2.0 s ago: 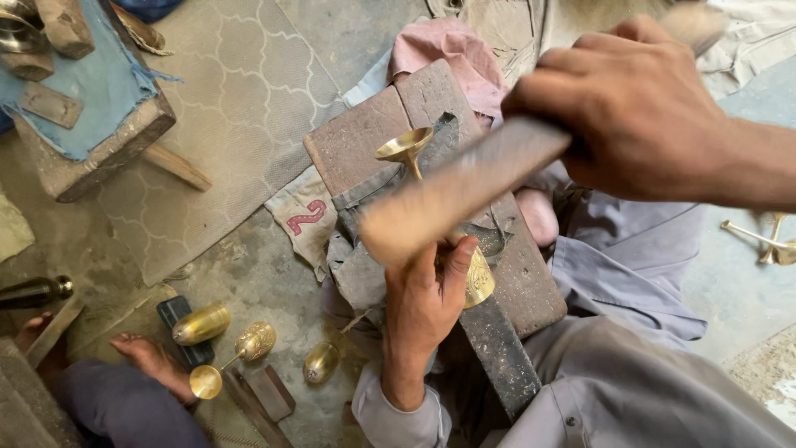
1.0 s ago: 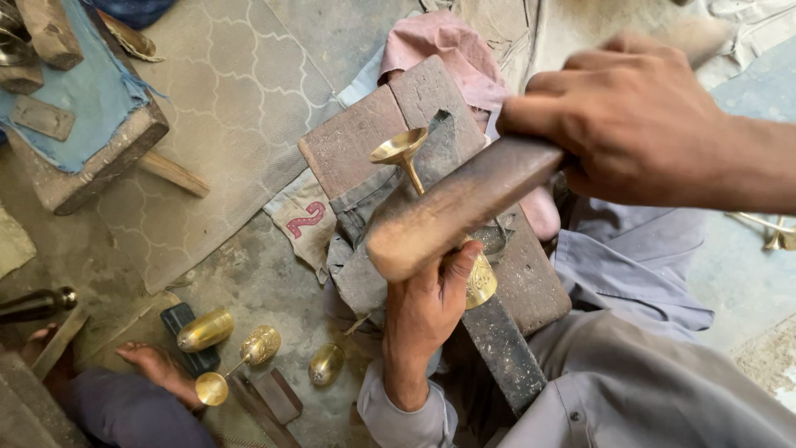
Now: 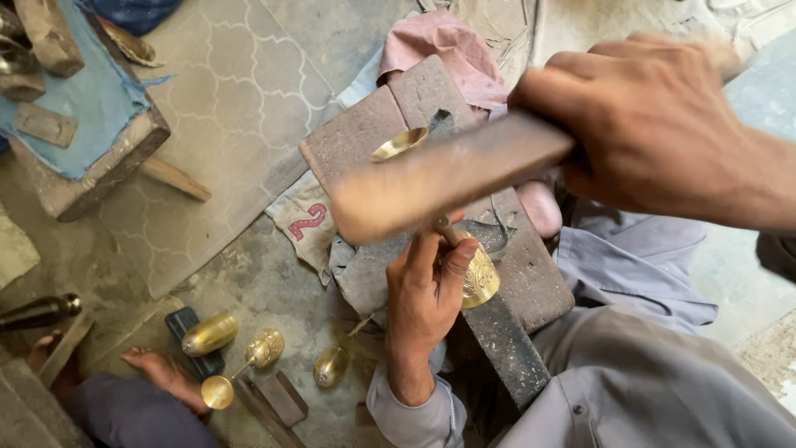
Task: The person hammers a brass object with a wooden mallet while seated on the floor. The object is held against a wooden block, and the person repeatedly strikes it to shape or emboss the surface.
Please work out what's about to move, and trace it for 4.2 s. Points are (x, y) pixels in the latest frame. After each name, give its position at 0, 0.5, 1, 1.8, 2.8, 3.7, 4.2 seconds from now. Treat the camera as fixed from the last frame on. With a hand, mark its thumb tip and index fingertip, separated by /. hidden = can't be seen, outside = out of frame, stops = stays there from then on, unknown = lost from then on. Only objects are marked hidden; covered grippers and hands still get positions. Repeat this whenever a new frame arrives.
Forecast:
wooden mallet: (504, 152) (559, 126) (537, 165) (536, 127) (664, 102) (547, 54) (549, 95)
small metal chisel: (450, 233) (472, 232) (469, 236) (461, 230) (443, 220) (461, 220) (462, 219)
left hand: (473, 243)/(461, 217) (489, 242)/(472, 215) (493, 243)/(477, 218) (481, 249)/(467, 214) (473, 235)/(443, 217) (484, 235)/(453, 215) (484, 237)/(451, 214)
right hand: (547, 156)/(531, 105) (585, 188)/(598, 120) (592, 170)/(567, 129) (579, 176)/(569, 131) (664, 174)/(679, 108) (611, 83)/(561, 23) (624, 71)/(541, 50)

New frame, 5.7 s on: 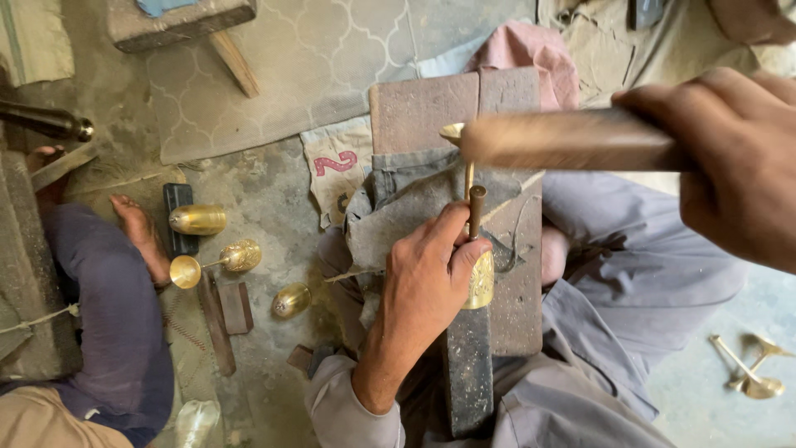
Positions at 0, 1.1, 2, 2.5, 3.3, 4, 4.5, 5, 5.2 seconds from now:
wooden mallet: (609, 141) (629, 187) (602, 112) (604, 159) (603, 146) (615, 158) (646, 174) (709, 140) (652, 163)
small metal chisel: (475, 215) (482, 226) (465, 210) (468, 218) (471, 208) (478, 211) (480, 210) (488, 210) (498, 216)
left hand: (489, 240)/(471, 204) (493, 252)/(483, 213) (483, 238)/(462, 218) (485, 241)/(461, 217) (484, 244)/(472, 210) (494, 239)/(477, 222) (496, 243)/(479, 214) (497, 245)/(479, 222) (499, 254)/(491, 215)
right hand: (700, 164)/(662, 103) (720, 205)/(656, 141) (681, 143)/(641, 76) (691, 157)/(643, 102) (670, 180)/(634, 124) (700, 188)/(675, 153) (705, 188)/(687, 168) (696, 190)/(707, 105) (672, 218)/(673, 147)

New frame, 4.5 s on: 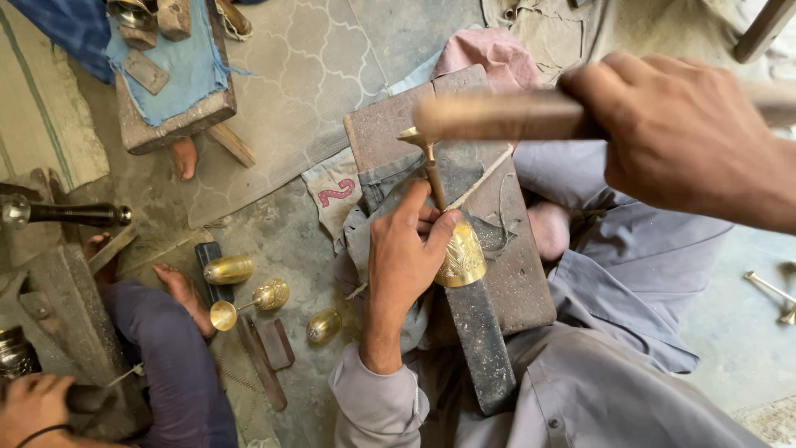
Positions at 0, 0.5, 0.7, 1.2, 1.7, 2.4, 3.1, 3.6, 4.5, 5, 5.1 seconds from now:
wooden mallet: (566, 115) (584, 68) (571, 104) (569, 159) (569, 157) (569, 159) (576, 157) (564, 162) (552, 132) (608, 134) (619, 131)
small metal chisel: (437, 189) (443, 187) (451, 188) (471, 201) (473, 196) (481, 198) (469, 203) (472, 208) (453, 197) (479, 174) (487, 171)
left hand: (458, 212)/(438, 193) (459, 214)/(439, 199) (462, 221)/(445, 189) (462, 221)/(458, 202) (469, 224)/(461, 195) (464, 222)/(466, 199) (471, 228)/(461, 197) (474, 229)/(464, 203) (472, 208)/(448, 200) (488, 205)/(474, 182) (491, 204)/(480, 176)
right hand: (614, 108)/(599, 98) (596, 112)/(567, 42) (606, 144)/(582, 85) (616, 170)/(590, 131) (623, 170)/(598, 133) (604, 175)/(591, 142) (634, 158)/(610, 123) (624, 173)/(600, 125) (616, 135)/(585, 91) (647, 165)/(631, 118) (651, 159)/(634, 109)

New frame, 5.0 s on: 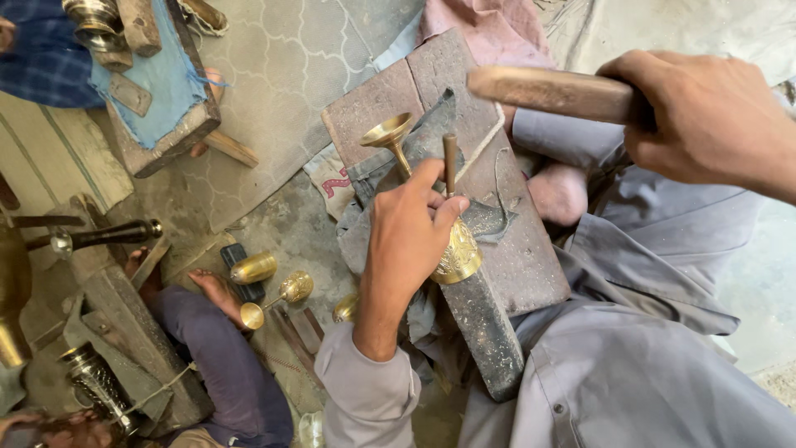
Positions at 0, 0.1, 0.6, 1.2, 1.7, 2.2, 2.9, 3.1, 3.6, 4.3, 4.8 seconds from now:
wooden mallet: (591, 97) (602, 92) (598, 131) (595, 126) (598, 140) (615, 92) (593, 166) (642, 175) (634, 177) (583, 256) (504, 312)
small metal chisel: (450, 168) (459, 163) (480, 167) (474, 164) (486, 170) (475, 163) (474, 174) (392, 201) (347, 294) (369, 282) (382, 275)
engraved brass goblet: (453, 244) (453, 244) (453, 244) (453, 244) (453, 244) (453, 244) (453, 244) (453, 244) (453, 244) (453, 244) (409, 233)
left hand: (464, 200)/(446, 178) (469, 197)/(452, 170) (480, 208)/(464, 178) (481, 204)/(465, 174) (483, 210)/(473, 179) (485, 200)/(464, 174) (473, 209)/(463, 175) (414, 225)/(398, 206) (376, 296)/(359, 288) (394, 292)/(380, 277) (409, 294)/(396, 267)
right hand: (638, 127)/(614, 75) (642, 120)/(616, 65) (635, 161)/(606, 112) (619, 154)/(592, 105) (621, 176)/(600, 129) (619, 148)/(628, 96) (612, 192)/(598, 154) (629, 216)/(645, 172) (640, 218)/(660, 188) (540, 217)/(547, 183) (430, 254)/(413, 216)

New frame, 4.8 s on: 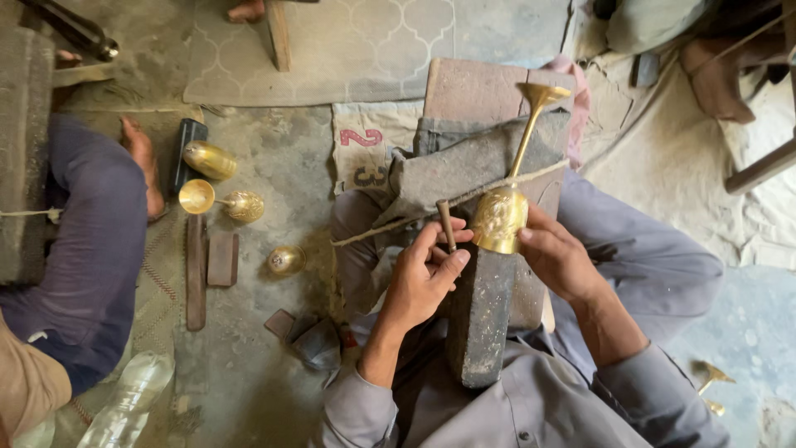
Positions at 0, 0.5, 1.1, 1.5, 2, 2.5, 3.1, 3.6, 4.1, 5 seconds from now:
wooden mallet: (547, 311) (547, 316) (602, 283) (618, 270) (633, 275) (676, 264) (655, 277) (675, 286) (679, 288) (710, 299)
small metal chisel: (448, 228) (442, 232) (575, 230) (578, 230) (579, 229) (581, 229) (581, 232) (584, 237) (586, 236) (582, 250)
left hand: (466, 255)/(461, 229) (463, 247)/(454, 236) (558, 249)/(564, 225) (555, 235)/(562, 229) (555, 233)/(557, 229) (546, 238)/(549, 229) (546, 237)/(557, 230) (553, 244)/(555, 233) (552, 244)/(559, 234) (540, 242)/(556, 238)
right hand: (517, 232)/(496, 199) (546, 281)/(554, 265) (595, 333)/(604, 290) (621, 316)/(642, 280) (627, 322)/(639, 286) (638, 324)/(651, 288) (662, 329)/(676, 286) (683, 336)/(697, 292) (674, 335)/(696, 293) (681, 329)/(720, 294)

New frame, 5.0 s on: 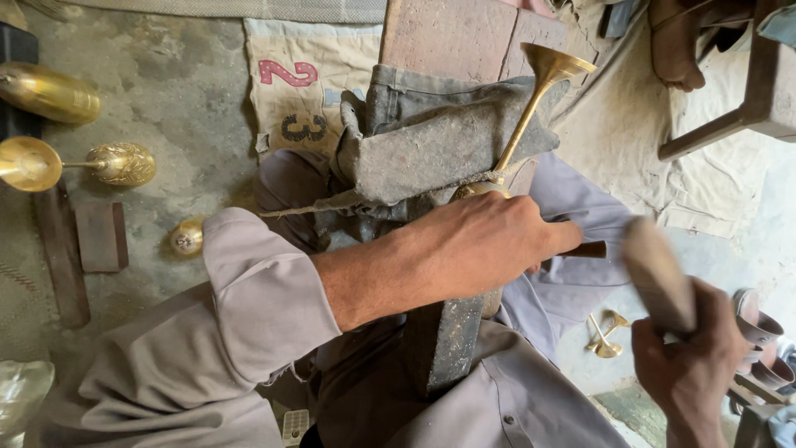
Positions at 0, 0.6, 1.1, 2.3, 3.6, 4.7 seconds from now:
wooden mallet: (663, 284) (728, 272) (742, 284) (717, 294) (556, 220) (629, 240)
small metal chisel: (580, 250) (579, 245) (574, 249) (558, 261) (461, 245) (566, 217)
engraved brass goblet: (485, 189) (485, 189) (485, 189) (485, 189) (502, 215) (508, 198)
left hand: (532, 236)/(550, 232) (532, 239)/(546, 235) (530, 235)/(569, 228) (534, 252)/(573, 240) (476, 270)/(458, 233) (547, 234)/(558, 216)
right hand: (642, 318)/(681, 285) (655, 317)/(688, 290) (657, 309)/(684, 281) (699, 329)/(736, 297) (539, 301)/(511, 245) (610, 276)/(650, 230)

